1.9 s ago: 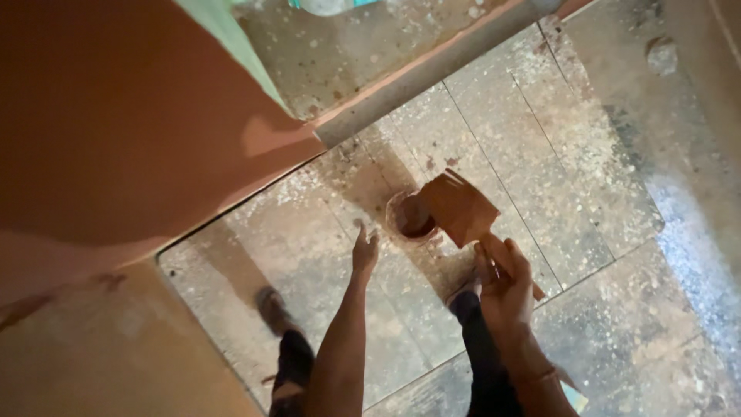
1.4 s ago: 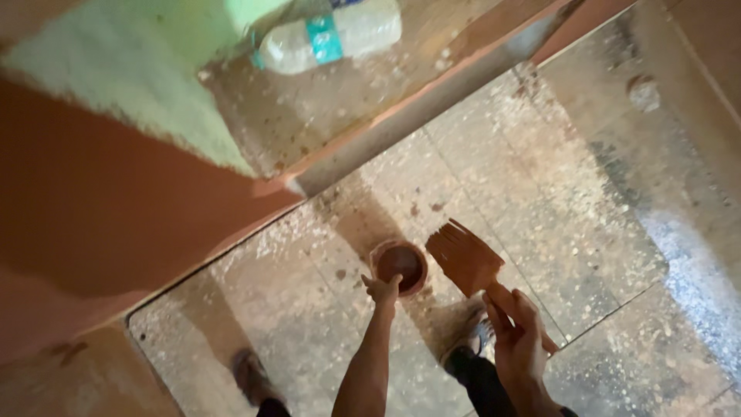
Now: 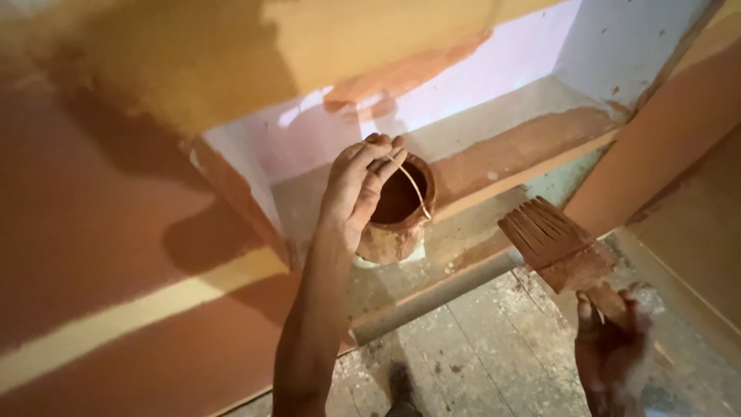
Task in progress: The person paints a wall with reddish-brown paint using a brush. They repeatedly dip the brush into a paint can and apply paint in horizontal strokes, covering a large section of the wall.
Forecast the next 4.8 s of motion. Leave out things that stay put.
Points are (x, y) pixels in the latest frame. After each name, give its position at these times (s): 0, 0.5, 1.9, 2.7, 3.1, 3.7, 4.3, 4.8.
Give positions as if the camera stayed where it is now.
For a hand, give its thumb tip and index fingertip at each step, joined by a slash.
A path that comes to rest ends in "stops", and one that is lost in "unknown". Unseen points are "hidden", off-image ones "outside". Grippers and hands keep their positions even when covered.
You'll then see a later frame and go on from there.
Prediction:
wide paint brush with wooden handle: (582, 271) (511, 156) (487, 111) (182, 297) outside outside outside outside
paint-stained can with string handle: (393, 214) (368, 171) (235, 201) stops
left hand: (383, 141)/(384, 144) (350, 125)/(354, 125) (365, 221)/(336, 193) outside outside outside outside outside
right hand: (639, 298)/(621, 297) (566, 171)/(548, 172) (524, 96)/(515, 95) (245, 317)/(238, 307) outside outside outside outside

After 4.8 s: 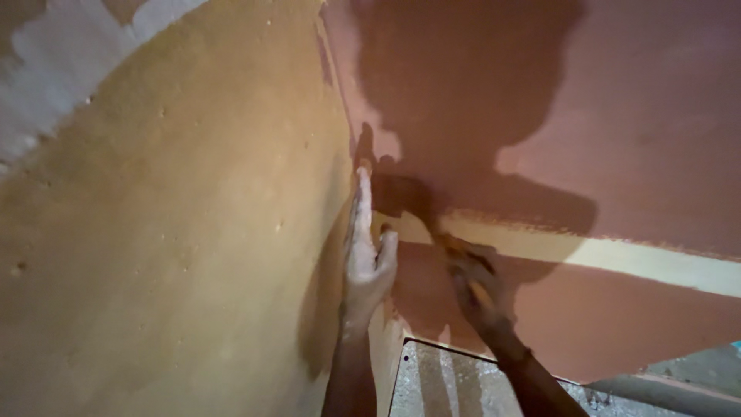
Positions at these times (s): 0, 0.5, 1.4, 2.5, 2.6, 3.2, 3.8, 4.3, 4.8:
wide paint brush with wooden handle: (433, 225) (467, 244) (531, 271) outside outside (681, 334) (703, 363) outside outside
left hand: (386, 233)/(361, 170) (412, 214)/(387, 154) (486, 224)/(472, 156) (577, 258)/(579, 192) (584, 264)/(586, 195) (629, 276)/(638, 203) (675, 296)/(694, 222) (686, 295)/(707, 222) (691, 306)/(719, 236)
right hand: (455, 270)/(459, 265) (487, 292)/(486, 290) (539, 331)/(536, 324) outside outside (684, 396)/(693, 387) outside/(720, 405) outside outside

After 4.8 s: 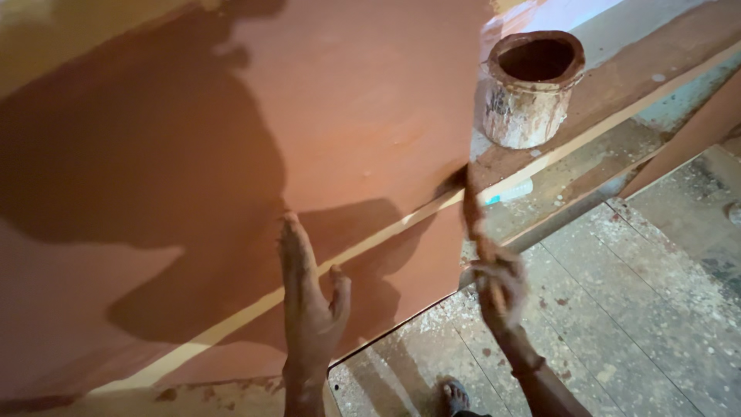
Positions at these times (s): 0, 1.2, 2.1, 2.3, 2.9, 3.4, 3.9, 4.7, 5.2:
wide paint brush with wooden handle: (476, 229) (413, 281) (447, 246) (518, 238) (413, 291) (458, 244) (395, 259) (338, 292) (356, 286)
left hand: (336, 269)/(289, 222) (325, 281)/(276, 236) (325, 291)/(279, 248) (325, 292)/(282, 252) (322, 293)/(282, 252) (295, 287)/(253, 254) (264, 297)/(198, 279) (253, 318)/(207, 293) (252, 326)/(200, 302)
right hand: (471, 270)/(473, 263) (451, 294)/(436, 292) (466, 282)/(461, 281) (514, 270)/(513, 265) (446, 311)/(442, 310) (465, 271)/(465, 266) (407, 302)/(406, 287) (376, 338)/(364, 311) (377, 339)/(376, 318)

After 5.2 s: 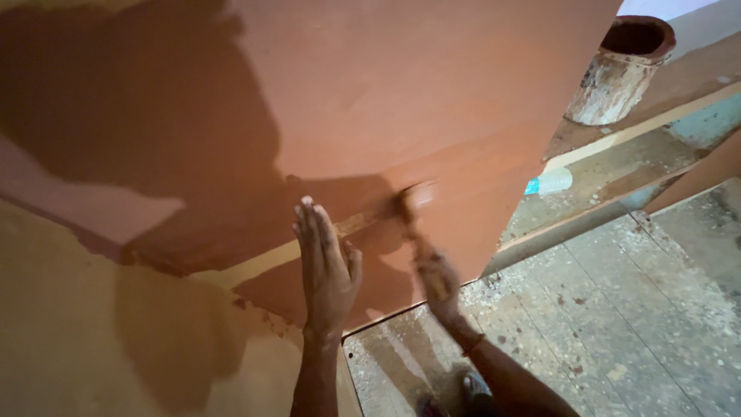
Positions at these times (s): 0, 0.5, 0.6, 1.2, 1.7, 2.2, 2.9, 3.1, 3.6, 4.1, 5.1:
wide paint brush with wooden handle: (416, 236) (507, 211) (557, 205) (463, 207) outside (677, 42) (714, 28) (725, 27) outside outside (333, 296)
left hand: (345, 241)/(315, 205) (347, 244)/(315, 207) (347, 244)/(317, 207) (358, 237)/(324, 202) (537, 231)/(544, 179) (656, 161)/(658, 103) (662, 143)/(667, 86) (665, 144)/(669, 88) (665, 164)/(673, 111) (475, 236)/(447, 207) (226, 292)/(190, 272)
right hand: (430, 286)/(431, 268) (518, 246)/(511, 238) (545, 240)/(541, 234) (507, 236)/(498, 226) outside (671, 41)/(677, 36) (737, 25)/(739, 19) outside outside (680, 131)/(665, 132) (373, 305)/(359, 285)

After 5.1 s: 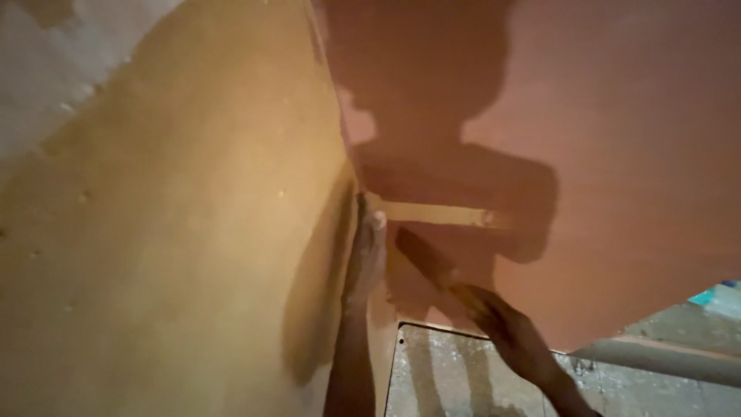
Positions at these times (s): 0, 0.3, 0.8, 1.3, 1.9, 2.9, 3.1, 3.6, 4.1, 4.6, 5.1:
wide paint brush with wooden handle: (447, 280) (412, 259) (402, 243) (418, 246) (433, 240) (408, 287) (459, 251) (433, 255) (582, 293) (414, 247) (419, 244)
left hand: (384, 220)/(366, 192) (371, 213)/(359, 184) (363, 212)/(359, 179) (334, 206)/(350, 174) (376, 205)/(368, 166) (397, 195)/(385, 160) (398, 196)/(389, 163) (420, 194)/(406, 160) (433, 182)/(402, 153) (405, 170)/(374, 133) (391, 161)/(364, 119)
right hand: (478, 310)/(473, 287) (428, 283)/(429, 263) (416, 273)/(417, 255) (435, 276)/(436, 261) (447, 276)/(447, 259) (420, 301)/(422, 292) (469, 290)/(472, 267) (446, 302)/(452, 286) (553, 317)/(576, 303) (429, 278)/(428, 266) (437, 283)/(435, 261)

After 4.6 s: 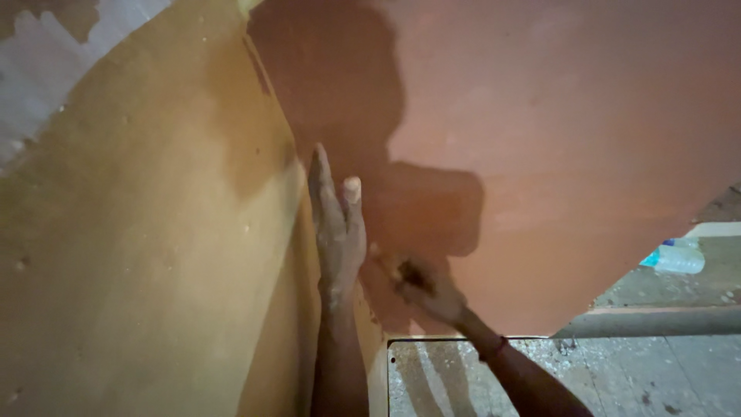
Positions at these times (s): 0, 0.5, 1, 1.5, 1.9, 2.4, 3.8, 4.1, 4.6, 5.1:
wide paint brush with wooden handle: (380, 255) (384, 251) (527, 254) (382, 216) (527, 232) (363, 215) (472, 142) (631, 162) (475, 137) (615, 134)
left hand: (353, 181)/(316, 150) (336, 175)/(303, 138) (332, 168)/(301, 137) (334, 163)/(296, 120) (346, 155)/(305, 121) (306, 167)/(271, 117) (356, 105)/(307, 61) (380, 106)/(331, 57) (369, 106)/(310, 53) (411, 117)/(357, 59)
right hand: (399, 283)/(396, 271) (408, 286)/(403, 265) (499, 283)/(528, 264) (419, 261)/(412, 237) (499, 272)/(522, 251) (386, 250)/(381, 227) (486, 176)/(474, 148) (593, 208)/(626, 185) (505, 184)/(497, 155) (599, 193)/(605, 176)

